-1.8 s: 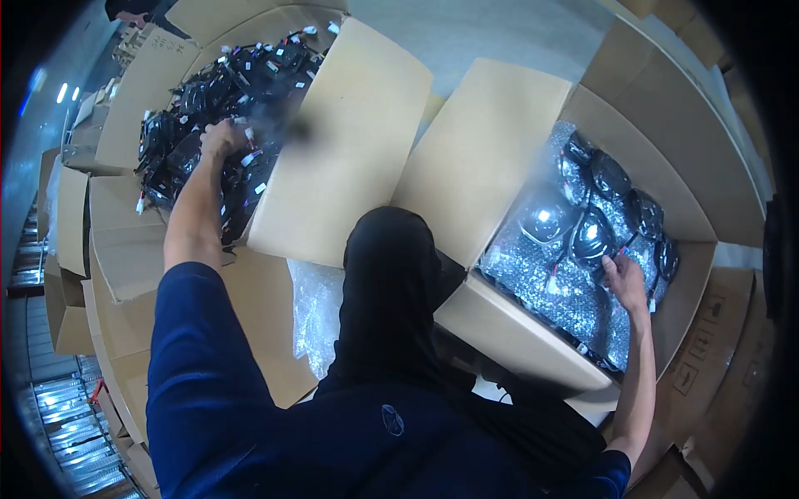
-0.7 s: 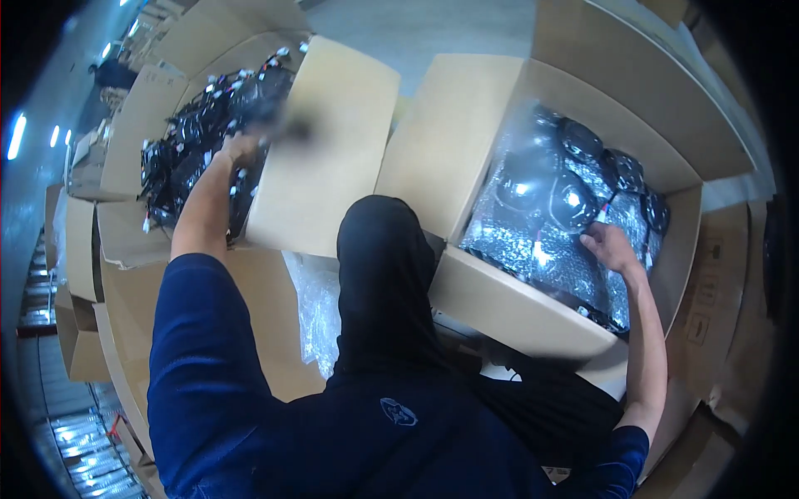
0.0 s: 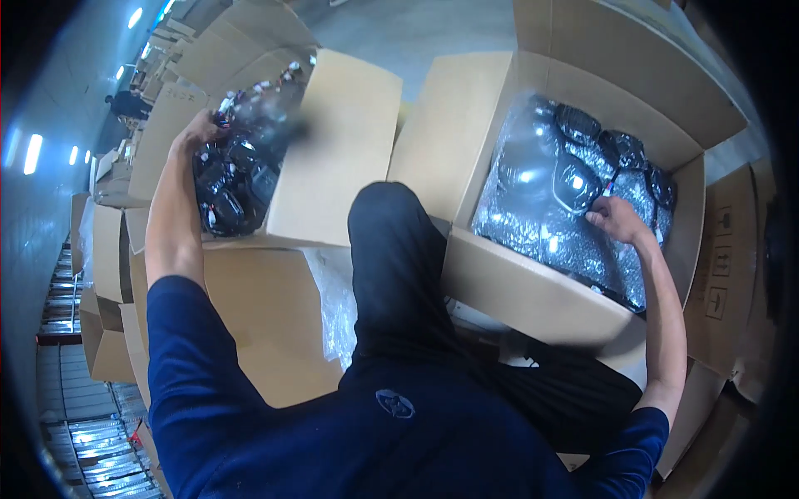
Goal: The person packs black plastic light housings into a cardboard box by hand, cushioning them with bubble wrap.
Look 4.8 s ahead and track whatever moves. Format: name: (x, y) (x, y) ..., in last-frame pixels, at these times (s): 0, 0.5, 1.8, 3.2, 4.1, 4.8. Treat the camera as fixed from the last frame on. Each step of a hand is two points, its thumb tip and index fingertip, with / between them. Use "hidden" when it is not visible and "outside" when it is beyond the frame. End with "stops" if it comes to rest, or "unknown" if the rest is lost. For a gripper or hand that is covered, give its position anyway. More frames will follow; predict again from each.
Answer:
black plastic light housing: (256, 115) outside (622, 200) (626, 208) stops
black plastic light housing: hidden hidden (551, 224) (648, 234) hidden (656, 236)
black plastic light housing: (247, 152) (298, 48) (503, 173) (497, 158) (520, 223) (505, 213)
left hand: (223, 132)/(222, 128) outside (537, 88)/(550, 101) (511, 55)/(531, 62) (535, 43)/(542, 43) (297, 168)/(284, 162)
right hand: (591, 218)/(596, 212) (554, 137)/(528, 145) (634, 165)/(641, 165) (645, 253)/(659, 246) (530, 212)/(549, 207) (525, 231)/(539, 214)

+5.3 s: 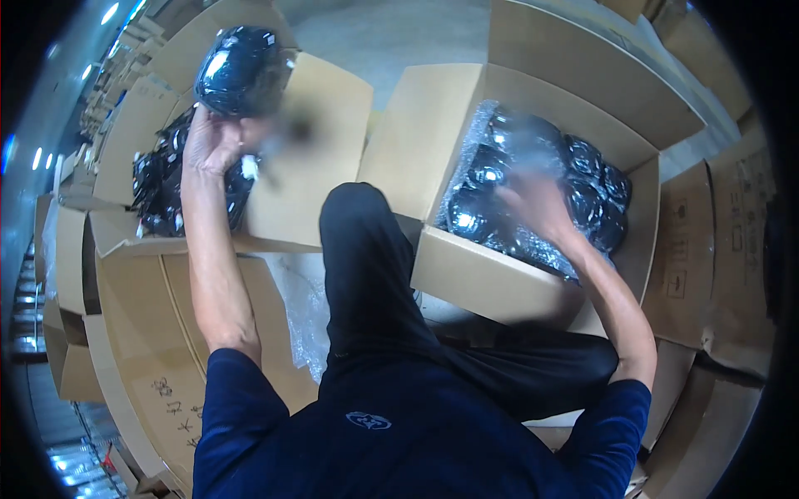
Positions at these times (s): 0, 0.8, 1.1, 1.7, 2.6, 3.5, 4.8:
black plastic light housing: (242, 72) (513, 231) stops
black plastic light housing: hidden hidden hidden (209, 117) (579, 208) (548, 234) (564, 246)
left hand: (210, 94)/(238, 89) (243, 177)/(235, 173) (248, 217)/(247, 219) (202, 133)/(200, 127) (584, 211)/(578, 195) (218, 134)/(215, 131) (585, 204)/(580, 201)
right hand: (496, 193)/(509, 175) (519, 233)/(541, 248) (528, 246)/(548, 252) (573, 230)/(573, 235) (597, 225)/(589, 221) (576, 241)/(588, 235) (659, 174)/(644, 164)

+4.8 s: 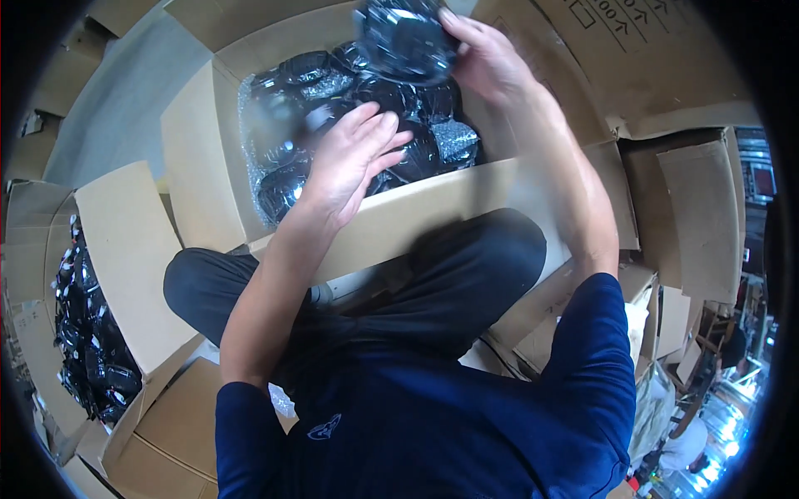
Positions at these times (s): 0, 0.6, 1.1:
black plastic light housing: (406, 40) (451, 128) hidden
left hand: (378, 111)/(381, 108) (341, 183)/(335, 154) (231, 342)/(226, 337)
right hand: (449, 20)/(428, 22) (443, 147)/(438, 111) (327, 123)/(319, 92)

